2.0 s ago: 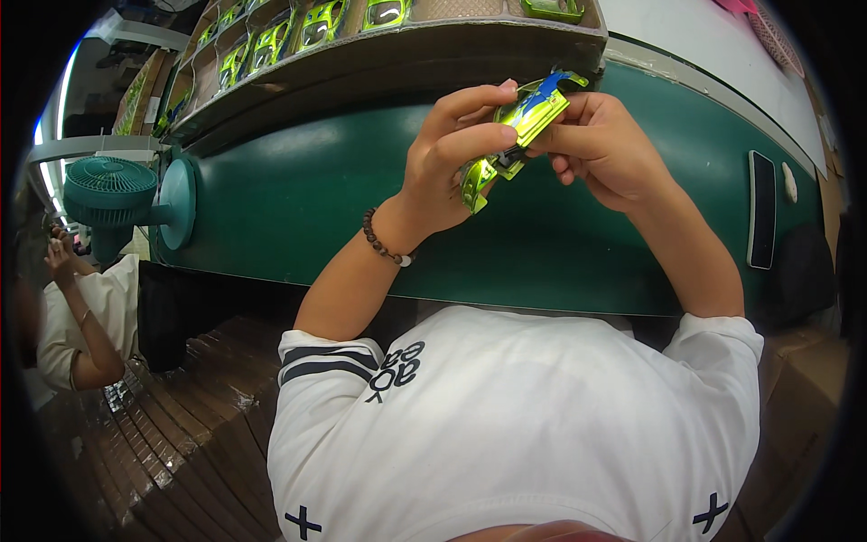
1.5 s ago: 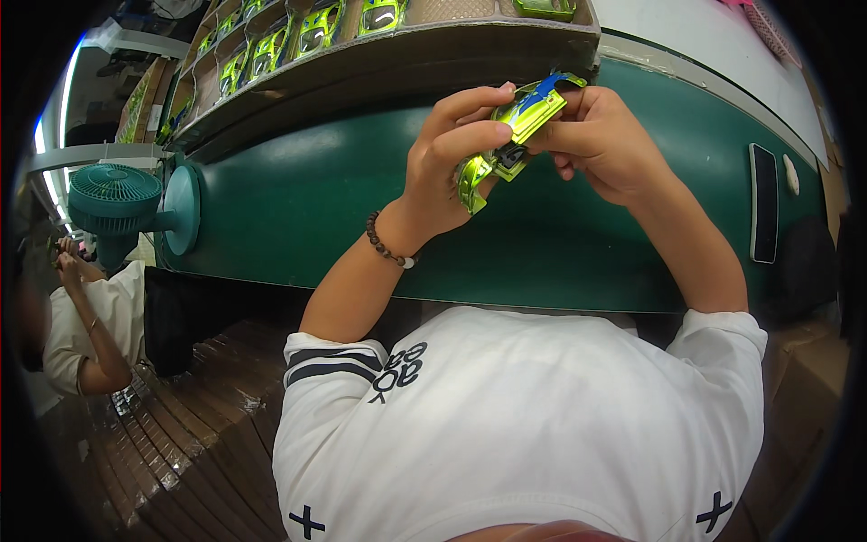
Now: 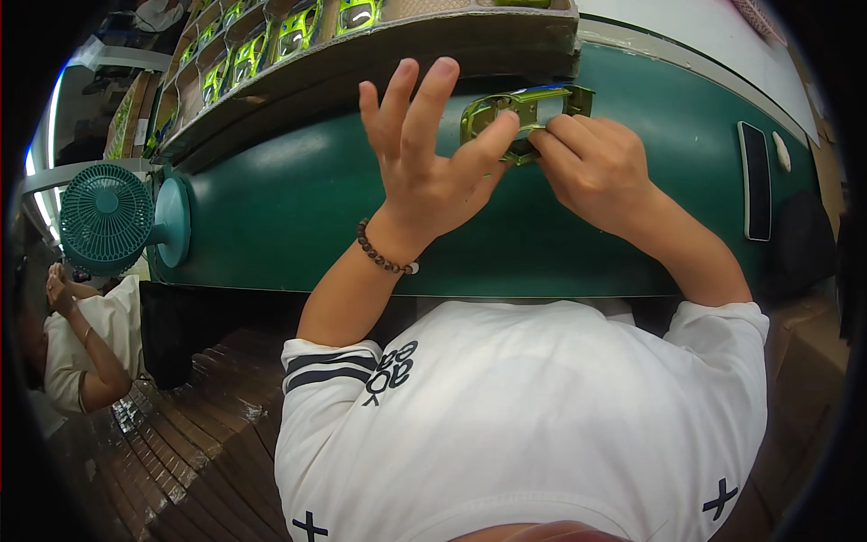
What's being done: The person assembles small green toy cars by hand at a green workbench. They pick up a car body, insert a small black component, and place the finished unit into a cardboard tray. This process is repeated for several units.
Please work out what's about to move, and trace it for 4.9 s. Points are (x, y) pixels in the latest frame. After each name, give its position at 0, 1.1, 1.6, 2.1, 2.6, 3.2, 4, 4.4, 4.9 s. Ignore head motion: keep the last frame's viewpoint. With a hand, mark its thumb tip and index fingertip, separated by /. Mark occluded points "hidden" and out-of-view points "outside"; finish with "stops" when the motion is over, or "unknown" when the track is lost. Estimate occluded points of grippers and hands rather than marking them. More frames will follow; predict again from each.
lime green toy car body: (526, 122) (534, 134) (534, 133) (546, 132) (550, 135) (546, 133) (542, 131) (533, 126) (537, 123)
left hand: (498, 141)/(515, 125) (515, 166)/(516, 145) (517, 168)/(515, 146) (518, 157)/(530, 135) (517, 164)/(525, 154) (517, 161)/(524, 142) (518, 166)/(525, 146) (516, 162)/(513, 152) (519, 154)/(517, 141)
right hand: (550, 156)/(554, 152) (553, 160)/(545, 149) (549, 161)/(541, 148) (547, 166)/(540, 151) (547, 161)/(535, 144) (556, 153)/(541, 138) (564, 169)/(539, 153) (561, 160)/(550, 144) (548, 154)/(550, 144)

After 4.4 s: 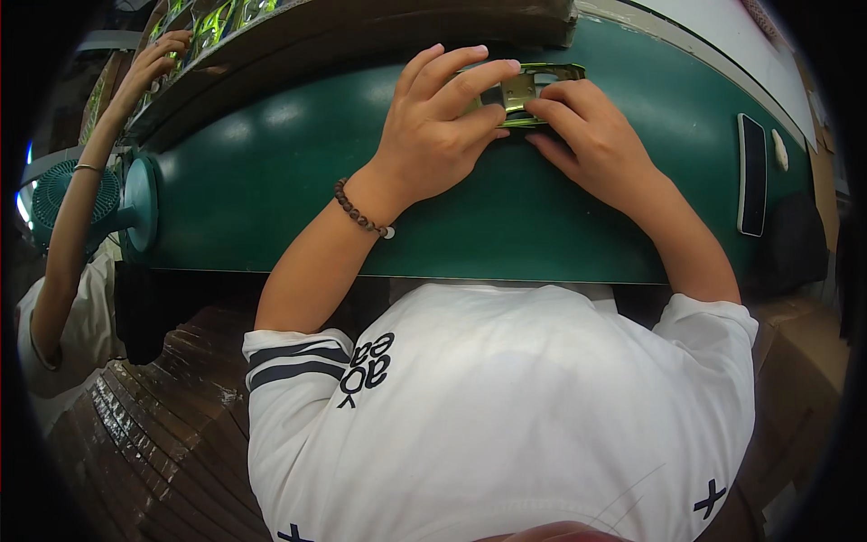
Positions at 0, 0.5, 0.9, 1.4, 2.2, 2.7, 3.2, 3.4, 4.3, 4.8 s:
lime green toy car body: (518, 95) (522, 92) (521, 93) (518, 92) (534, 124) (520, 147) (560, 161) (550, 164) (505, 218) (493, 217)
left hand: (497, 133)/(494, 121) (500, 124)/(499, 109) (505, 127)/(505, 115) (504, 133)/(508, 111) (529, 172)/(526, 88) (495, 178)/(491, 114) (483, 116)/(521, 113) (478, 114)/(514, 128) (459, 144)/(498, 148) (443, 102)/(485, 138)
right hand: (547, 132)/(535, 114) (532, 126)/(535, 115) (525, 127)/(530, 117) (523, 126)/(529, 113) (546, 115)/(562, 97) (554, 72)/(564, 103) (605, 54)/(605, 89) (599, 58)/(597, 91) (510, 209)/(432, 144) (490, 172)/(436, 107)

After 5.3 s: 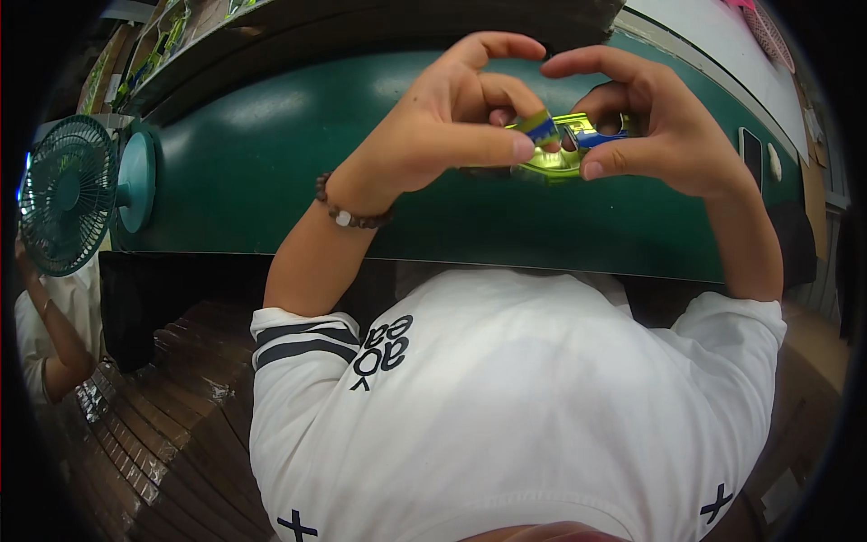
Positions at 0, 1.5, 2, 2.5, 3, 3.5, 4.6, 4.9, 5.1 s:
lime green toy car body: (555, 146) (544, 122) (536, 103) (474, 71) (474, 48) (451, 38) (536, 123) stops
left hand: (518, 115)/(540, 60) (535, 191)/(526, 172) (492, 89)/(510, 102) (410, 54)/(426, 25) (457, 100)/(478, 28) (416, 34)/(478, 25) (543, 157)/(532, 101) (542, 155)/(533, 101) (528, 127)/(528, 99)
right hand: (585, 171)/(549, 81) (533, 182)/(554, 179) outside outside outside unknown

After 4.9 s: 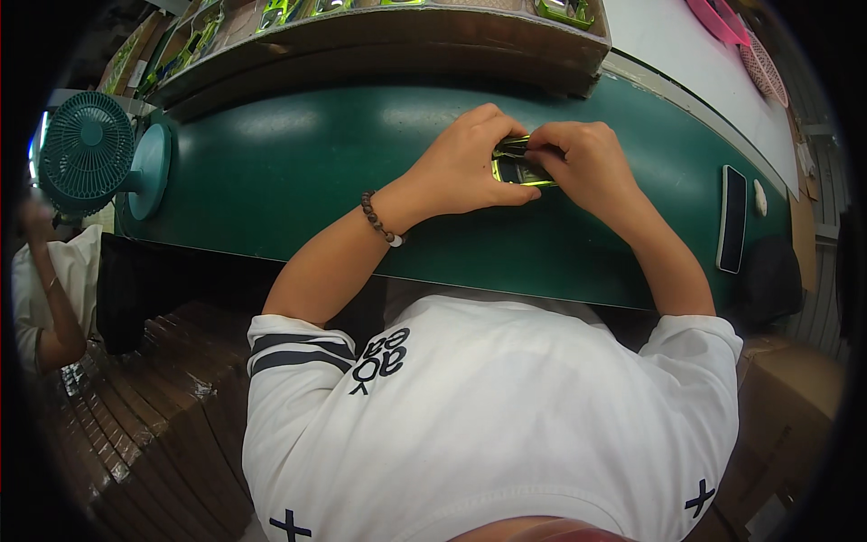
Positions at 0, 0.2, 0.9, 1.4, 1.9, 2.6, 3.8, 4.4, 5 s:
lime green toy car body: (524, 163) (522, 165) (526, 167) (526, 172) (533, 203) (577, 166) (567, 127) (558, 133) (552, 131)
left hand: (528, 191)/(523, 141) (517, 165)/(520, 139) (513, 151)/(504, 145) (509, 153)/(513, 142) (514, 169)/(536, 137) (535, 207)/(546, 188) (537, 198)/(550, 180) (539, 196)/(552, 181) (537, 207)/(542, 191)
right hand: (537, 151)/(535, 147) (534, 150)/(535, 145) (535, 147)/(544, 144) (541, 149)/(544, 141) (553, 182)/(559, 149) (596, 162)/(601, 122) (559, 145)/(548, 149) (533, 222)/(597, 176) (528, 190)/(558, 184)

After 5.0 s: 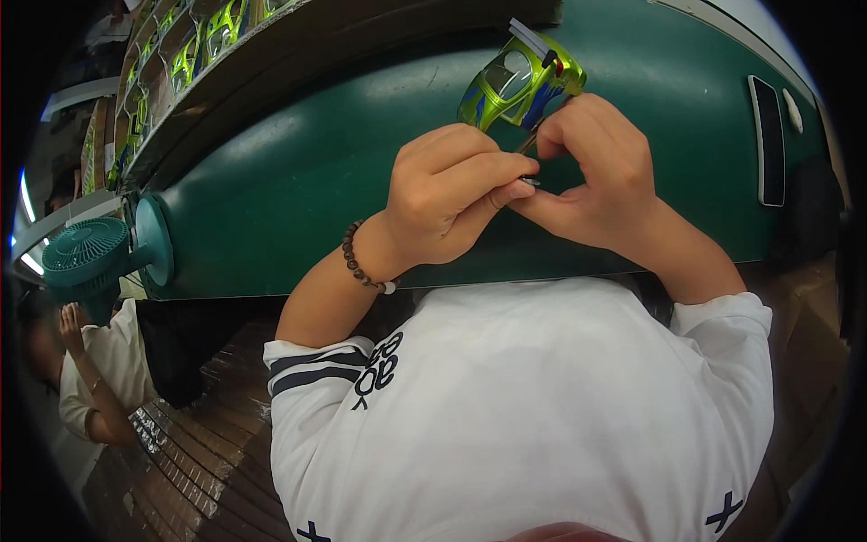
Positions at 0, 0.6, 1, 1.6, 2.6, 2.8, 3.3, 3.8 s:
lime green toy car body: (522, 84) (508, 98) (511, 91) (538, 60) (494, 93) (508, 124) (547, 106) (483, 72)
left hand: (526, 187)/(529, 165) (588, 213)/(498, 162) (573, 231)/(502, 169) (539, 163)/(532, 94) (538, 184)/(604, 167) (549, 206)/(596, 211) (528, 196)/(477, 48) (495, 146)/(429, 55)
right hand: (513, 165)/(546, 152) (487, 167)/(521, 167) (490, 171)/(511, 160) (529, 127)/(542, 108) (641, 67)/(485, 99) (554, 67)/(531, 103) (602, 103)/(562, 95) (577, 97)/outside

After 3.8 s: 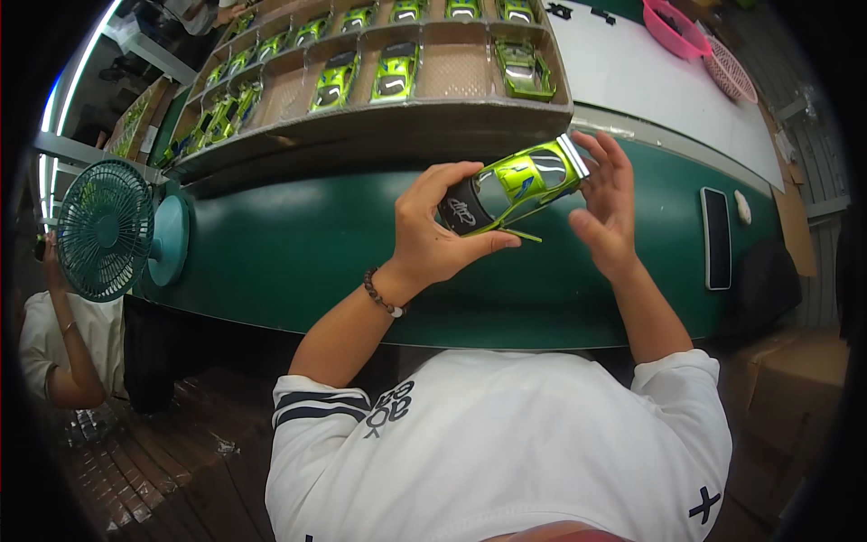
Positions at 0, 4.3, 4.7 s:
lime green toy car body: (512, 187) (468, 67) (468, 67)
right hand: (568, 210)/(588, 136) (637, 95)/(623, 96) (633, 97)/(620, 100)

